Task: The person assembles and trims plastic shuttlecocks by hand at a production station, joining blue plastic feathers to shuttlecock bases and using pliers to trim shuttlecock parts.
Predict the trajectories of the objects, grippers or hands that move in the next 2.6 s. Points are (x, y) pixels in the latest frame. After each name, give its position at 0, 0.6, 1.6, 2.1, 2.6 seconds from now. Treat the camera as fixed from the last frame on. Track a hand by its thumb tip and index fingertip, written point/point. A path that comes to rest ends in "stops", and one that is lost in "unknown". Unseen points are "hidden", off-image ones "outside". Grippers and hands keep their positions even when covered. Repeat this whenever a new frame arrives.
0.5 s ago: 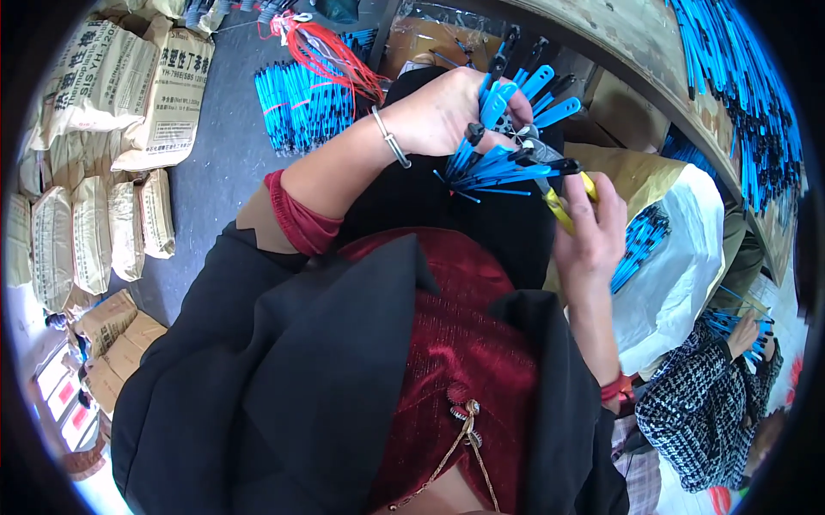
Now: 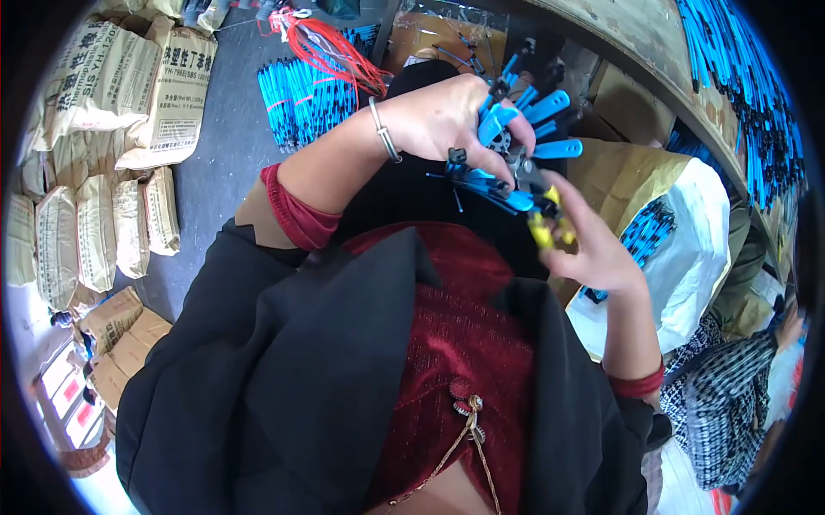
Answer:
blue plastic rib assembly: (505, 139) (491, 138) (487, 138) (480, 125) hidden
yellow-handled pliers: (541, 206) (540, 192) (538, 197) (612, 185) (726, 127)
left hand: (492, 195)/(520, 160) (484, 184)/(503, 152) (490, 177)/(499, 145) (498, 129)/(510, 97) unknown
right hand: (538, 267)/(528, 206) (539, 257)/(555, 188) (540, 227)/(539, 222) (604, 234)/(602, 207) (720, 173)/(718, 153)

